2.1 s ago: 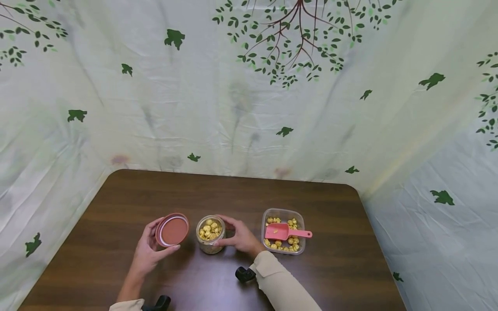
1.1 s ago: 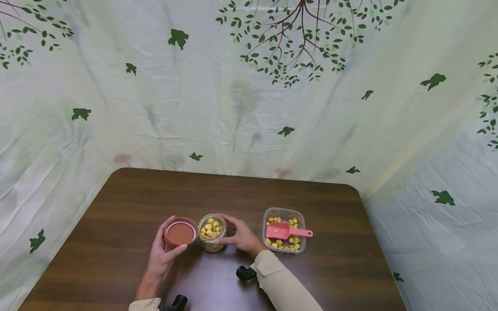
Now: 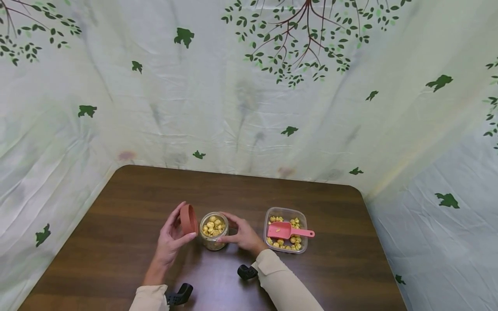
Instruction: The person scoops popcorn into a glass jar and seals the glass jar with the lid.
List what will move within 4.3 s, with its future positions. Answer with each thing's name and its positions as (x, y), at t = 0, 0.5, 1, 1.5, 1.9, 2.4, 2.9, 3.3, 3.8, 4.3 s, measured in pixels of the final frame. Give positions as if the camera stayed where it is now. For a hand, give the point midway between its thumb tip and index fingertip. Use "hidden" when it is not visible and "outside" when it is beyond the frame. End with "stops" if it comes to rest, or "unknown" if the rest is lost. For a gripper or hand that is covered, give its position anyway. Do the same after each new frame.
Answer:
pinkish-brown jar lid: (188, 219) (194, 218) (198, 218) (204, 218) (209, 219) (211, 221) stops
left hand: (183, 219) (188, 217) (193, 216) (202, 216) (207, 219) (206, 220) (208, 221) stops

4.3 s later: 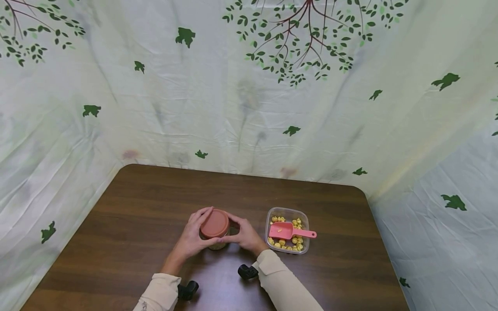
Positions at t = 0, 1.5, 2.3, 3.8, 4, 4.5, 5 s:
left hand: (210, 223) (200, 232) (205, 234) (206, 233) unknown

